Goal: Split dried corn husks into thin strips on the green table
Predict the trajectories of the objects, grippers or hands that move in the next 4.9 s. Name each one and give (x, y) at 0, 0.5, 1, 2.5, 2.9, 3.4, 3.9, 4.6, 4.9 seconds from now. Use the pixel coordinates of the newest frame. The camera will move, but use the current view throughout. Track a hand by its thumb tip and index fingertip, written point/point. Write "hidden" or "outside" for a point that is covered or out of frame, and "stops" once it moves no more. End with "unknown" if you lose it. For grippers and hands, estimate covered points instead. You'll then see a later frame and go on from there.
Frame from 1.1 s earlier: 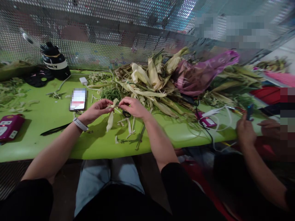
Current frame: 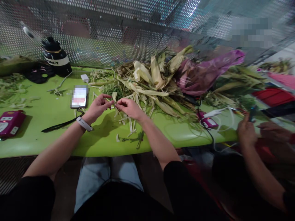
left hand: (115, 102)/(112, 100) (112, 102)/(112, 105) (113, 101)/(111, 104) (113, 101)/(111, 104) (112, 101)/(111, 105) (113, 102)/(113, 104) (118, 106)/(117, 109) (118, 107)/(117, 111) (116, 105)/(115, 107)
right hand: (114, 106)/(116, 107) (116, 102)/(118, 103) (115, 104)/(116, 105) (115, 104)/(115, 105) (117, 102)/(117, 103) (118, 102)/(118, 103) (118, 99)/(120, 106) (118, 97)/(120, 100) (120, 98)/(119, 104)

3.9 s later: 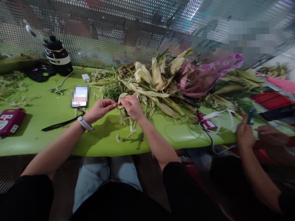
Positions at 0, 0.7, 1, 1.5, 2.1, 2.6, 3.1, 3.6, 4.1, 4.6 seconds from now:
left hand: (119, 106)/(118, 108) (119, 107)/(118, 111) (117, 105)/(116, 107) (118, 105)/(113, 111) (115, 101)/(115, 103) (117, 103)/(114, 106) (119, 106)/(116, 107) (120, 109)/(118, 107) (118, 105)/(117, 109) (120, 108)/(117, 111)
right hand: (120, 99)/(121, 106) (119, 97)/(121, 100) (121, 98)/(120, 104) (122, 103)/(124, 105) (118, 105)/(118, 108) (119, 103)/(119, 106) (124, 100)/(120, 100) (120, 100)/(122, 107) (128, 91)/(124, 101) (125, 98)/(128, 102)

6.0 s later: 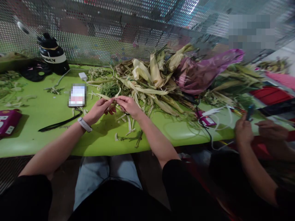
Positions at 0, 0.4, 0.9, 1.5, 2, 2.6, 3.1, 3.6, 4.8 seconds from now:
left hand: (114, 100)/(113, 105) (112, 103)/(108, 107) (113, 100)/(110, 104) (111, 98)/(109, 103) (113, 102)/(111, 105) (113, 101)/(112, 104) (114, 101)/(112, 103) (112, 102)/(109, 104) (113, 110)/(113, 106)
right hand: (114, 99)/(112, 101) (112, 102)/(109, 101) (117, 97)/(119, 95) (112, 106)/(110, 107) (115, 103)/(116, 109) (114, 106)/(111, 103) (115, 98)/(116, 100) (110, 108)/(109, 109) (112, 106)/(114, 103)

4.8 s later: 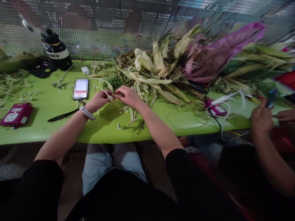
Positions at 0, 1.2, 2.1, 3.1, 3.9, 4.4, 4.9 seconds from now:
pale corn husk strips: (111, 95) (111, 94) (114, 97) (112, 92) (106, 88) (107, 86) (109, 88)
left hand: (114, 101)/(114, 97) (113, 97)/(111, 98) (119, 106)/(113, 108) (114, 91)/(114, 96) (107, 84)/(108, 86) (111, 88)/(109, 86) (110, 90)/(108, 89)
right hand: (113, 96)/(115, 94) (115, 96)/(115, 97) (114, 89)/(117, 96) (112, 94)/(118, 96) (121, 85)/(120, 89) (106, 105)/(109, 105) (115, 90)/(115, 92)

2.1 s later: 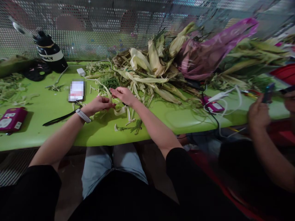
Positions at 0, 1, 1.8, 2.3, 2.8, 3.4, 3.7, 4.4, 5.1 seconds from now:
pale corn husk strips: (110, 98) (108, 93) (102, 89) (102, 88) (105, 90) (108, 91) (108, 91) (104, 92) (107, 90)
left hand: (116, 107)/(110, 110) (110, 93)/(110, 97) (102, 86)/(103, 88) (106, 90)/(104, 88) (106, 92)/(104, 91) (110, 95)/(107, 93) (109, 95)/(106, 93) (103, 94)/(102, 95) (111, 97)/(108, 93)
right hand: (109, 91)/(113, 97) (107, 96)/(114, 98) (116, 86)/(116, 90) (102, 107)/(105, 107) (111, 92)/(111, 93) (111, 90)/(113, 91) (111, 89)/(113, 90) (110, 94)/(110, 96) (111, 89)/(112, 92)

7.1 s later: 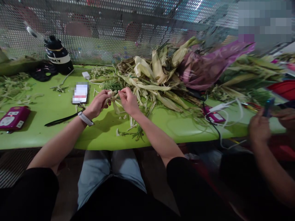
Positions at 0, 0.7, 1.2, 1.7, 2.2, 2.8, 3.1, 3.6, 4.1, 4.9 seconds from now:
pale corn husk strips: (113, 96) (108, 93) (111, 95) (111, 97) (111, 97) (111, 96) (111, 95) (111, 95) (115, 101) (119, 103)
left hand: (112, 97)/(111, 95) (107, 93)/(101, 93) (112, 99)/(104, 96) (112, 99)/(105, 96) (112, 100)/(105, 95) (114, 102)/(107, 96) (113, 100)/(106, 93) (115, 102)/(108, 97) (116, 108)/(117, 104) (122, 108)/(122, 109)
right hand: (118, 91)/(120, 95) (116, 97)/(112, 93) (113, 96)/(115, 100) (113, 99)/(115, 100) (112, 97)/(118, 99) (113, 96)/(117, 94) (114, 95)/(118, 93) (114, 97)/(117, 96) (112, 98)/(115, 98) (115, 92)/(118, 94)

